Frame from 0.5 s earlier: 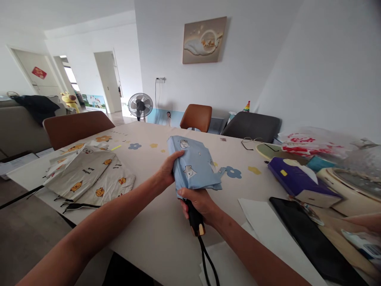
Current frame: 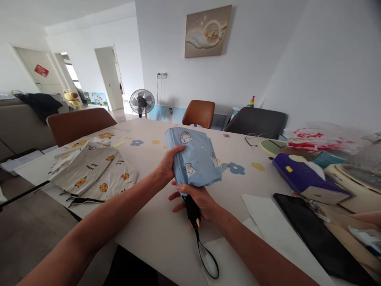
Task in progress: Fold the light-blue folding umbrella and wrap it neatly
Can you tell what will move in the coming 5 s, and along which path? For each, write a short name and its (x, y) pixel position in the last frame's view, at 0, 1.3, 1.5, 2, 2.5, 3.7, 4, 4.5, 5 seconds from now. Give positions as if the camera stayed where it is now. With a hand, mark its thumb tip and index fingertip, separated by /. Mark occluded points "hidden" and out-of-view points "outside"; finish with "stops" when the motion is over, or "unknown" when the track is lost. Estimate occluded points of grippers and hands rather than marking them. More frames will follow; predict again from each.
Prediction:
light-blue folding umbrella: (193, 167) (198, 174) (204, 176) (205, 172) (206, 173) (194, 172) (194, 171) (197, 166) (214, 162)
left hand: (185, 147)/(189, 148) (187, 154)/(186, 158) (188, 156)/(183, 152) (225, 190)/(224, 185) (218, 169)/(216, 170) (160, 167)/(157, 167) (158, 166)/(156, 166) (154, 158)/(151, 152) (206, 144)/(195, 128)
right hand: (179, 184)/(175, 182) (181, 185)/(183, 189) (182, 183)/(183, 187) unknown

